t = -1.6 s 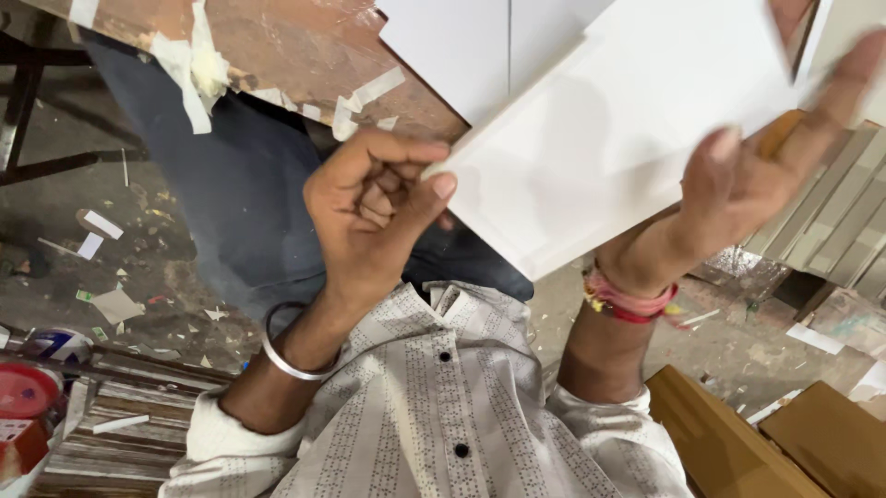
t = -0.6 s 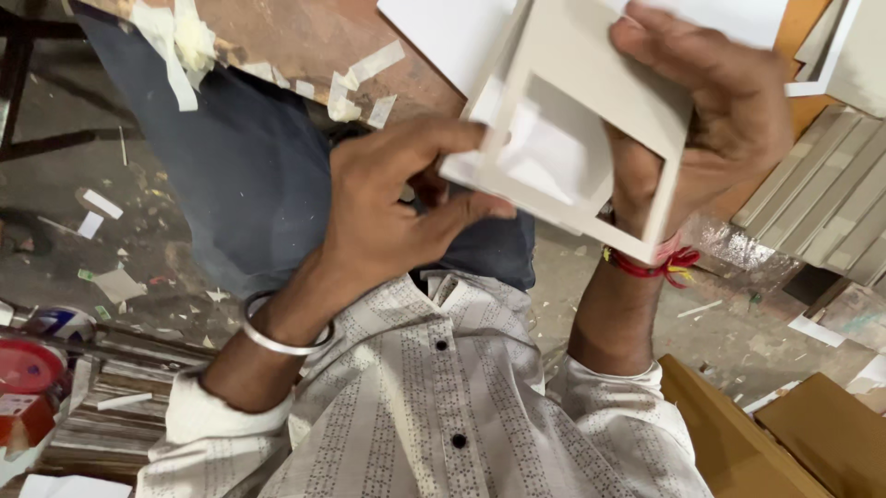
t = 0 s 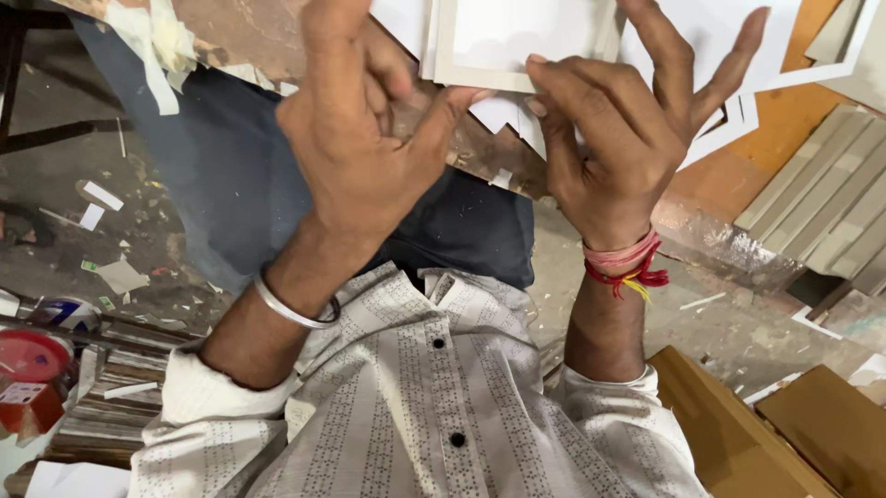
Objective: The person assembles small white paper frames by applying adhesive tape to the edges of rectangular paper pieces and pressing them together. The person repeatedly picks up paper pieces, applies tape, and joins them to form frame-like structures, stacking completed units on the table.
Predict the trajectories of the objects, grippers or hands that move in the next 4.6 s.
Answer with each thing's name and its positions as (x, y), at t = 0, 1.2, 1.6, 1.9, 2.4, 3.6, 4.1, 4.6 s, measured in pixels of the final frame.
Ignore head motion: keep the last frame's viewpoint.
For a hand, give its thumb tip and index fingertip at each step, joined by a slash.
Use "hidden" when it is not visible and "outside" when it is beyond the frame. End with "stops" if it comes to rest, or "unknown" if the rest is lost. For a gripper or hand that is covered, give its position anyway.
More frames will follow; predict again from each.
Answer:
grey cardboard frame with window: (526, 21) (527, 11) (548, 18) (553, 13) outside outside outside outside
left hand: (480, 73)/outside (434, 71)/(448, 63) (443, 69)/(457, 56) (435, 65)/(464, 56) (437, 73)/(467, 62) (442, 80)/(452, 52) (432, 71)/(456, 45) (438, 82)/(456, 43)
right hand: (538, 87)/(522, 68) (518, 132)/(598, 14) (558, 149)/outside (564, 146)/outside (550, 153)/outside (510, 18)/outside (494, 116)/(532, 44) (515, 136)/(558, 111)

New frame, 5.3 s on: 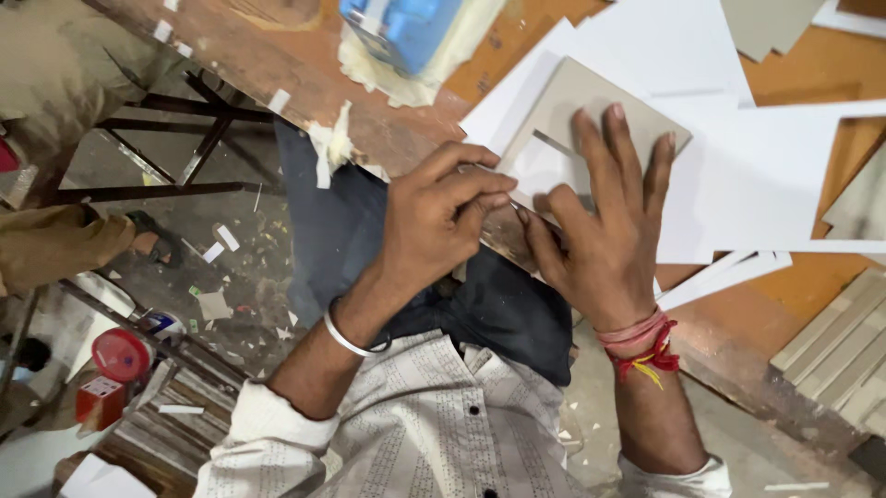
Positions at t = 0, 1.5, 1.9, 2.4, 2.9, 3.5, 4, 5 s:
long masking tape strip: hidden (380, 45) (379, 55) (381, 56) (380, 61) (375, 59) (373, 51) (308, 154)
left hand: (500, 191)/(512, 177) (361, 94)/(351, 105) (356, 107)/(345, 113) (361, 104)/(352, 109) (361, 106)/(349, 113) (346, 114)/(337, 104) (356, 86)/(355, 101) (302, 144)/(303, 171)

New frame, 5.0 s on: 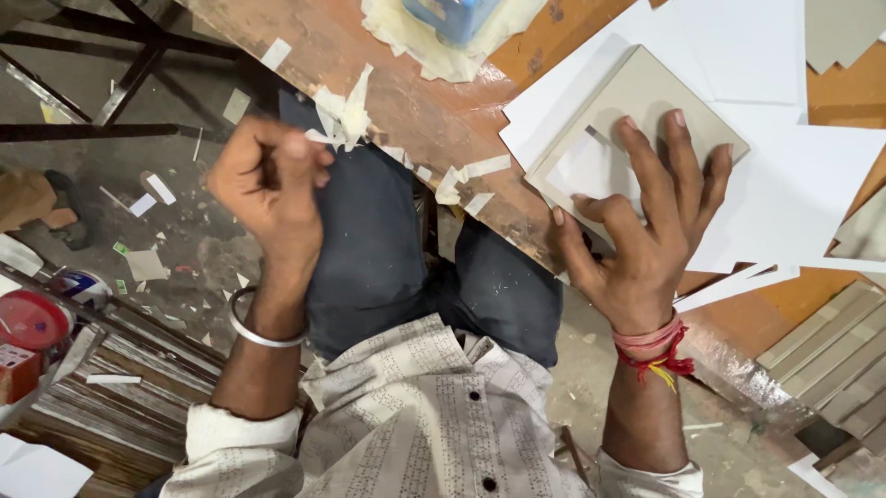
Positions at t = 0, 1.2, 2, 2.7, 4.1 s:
grey cardboard frame with window: (634, 149) (644, 159) (643, 165) (645, 151) (545, 190)
short masking tape strip: hidden hidden hidden (495, 135) (415, 177)
short masking tape strip: hidden hidden outside (457, 113) (372, 167)
left hand: (313, 125)/(309, 155) (399, 16)/(374, 34) outside (503, 185)/(442, 120) (449, 215)/(380, 166)
right hand: (564, 203)/(588, 223) (575, 219)/(596, 225) (576, 221)/(599, 225) (575, 208)/(599, 216) (493, 262)/(526, 179)

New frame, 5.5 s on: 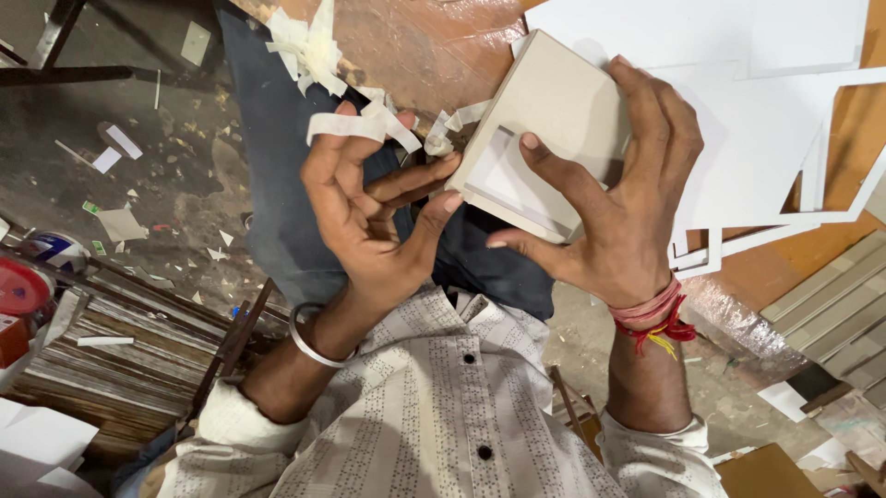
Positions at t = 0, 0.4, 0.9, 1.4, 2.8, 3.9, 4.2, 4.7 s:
grey cardboard frame with window: (543, 136) (542, 136) (541, 138) (538, 138) (540, 135) (572, 160) (561, 131) (554, 133)
short masking tape strip: (395, 127) (451, 235) (475, 221) (475, 210) hidden hidden hidden hidden
short masking tape strip: (345, 126) (373, 189) (408, 173) (413, 172) (408, 169) (371, 152) (356, 145) (478, 157)
left hand: (449, 192)/(349, 129) (451, 224)/(370, 169) (471, 220)/(408, 161) (471, 211)/(413, 166) (466, 189)/(417, 166) (507, 157)/(381, 52) (450, 168)/(360, 124) (475, 189)/(477, 122)
right hand: (490, 233)/(533, 147) (489, 224)/(531, 148) (496, 226)/(531, 151) (494, 225)/(530, 151) (503, 220)/(534, 150) (466, 294)/(611, 289) (515, 231)/(612, 130) (521, 227)/(547, 144)

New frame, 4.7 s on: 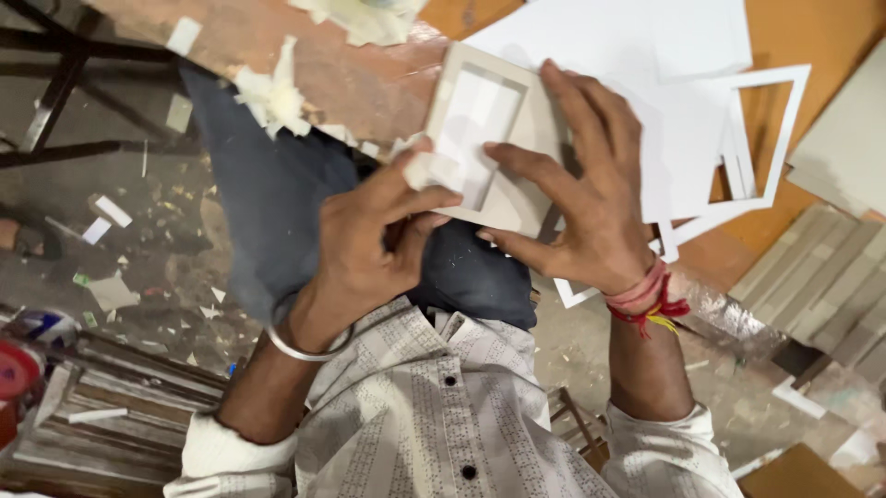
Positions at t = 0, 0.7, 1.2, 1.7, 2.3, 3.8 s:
grey cardboard frame with window: (501, 141) (504, 137) (515, 137) (499, 141) (494, 139) (502, 183)
short masking tape strip: (433, 170) (436, 165) (495, 171) (408, 242) (479, 205) (517, 278)
left hand: (436, 200)/(425, 138) (431, 192)/(431, 140) (417, 177)/(477, 142) (432, 260)/(416, 222) (479, 226)/(457, 249) (404, 268)/(428, 239)
right hand: (486, 231)/(498, 153) (499, 223)/(532, 166) (504, 218)/(545, 167) (495, 240)/(519, 182) (485, 239)/(511, 176) (499, 295)/(528, 213)

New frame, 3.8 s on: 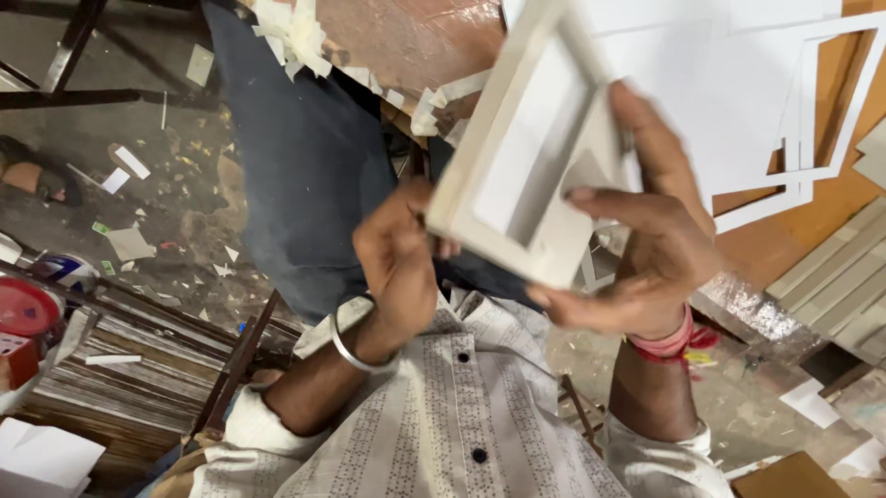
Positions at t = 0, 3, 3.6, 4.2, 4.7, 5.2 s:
grey cardboard frame with window: (540, 152) (572, 99) (557, 108) (529, 112) (552, 158) (570, 144)
short masking tape strip: (548, 256) (596, 24) (575, 41) (543, 39) (586, 82) (659, 148)
short masking tape strip: hidden hidden (487, 193) (462, 176) (496, 254) (525, 163)
short masking tape strip: hidden hidden (423, 150) (388, 118) (329, 93) outside
right hand: (526, 273)/(566, 186) (538, 192)/(582, 99) (515, 213)/(562, 116) (502, 215)/(539, 126) (525, 296)/(567, 196) (491, 295)/(580, 249)

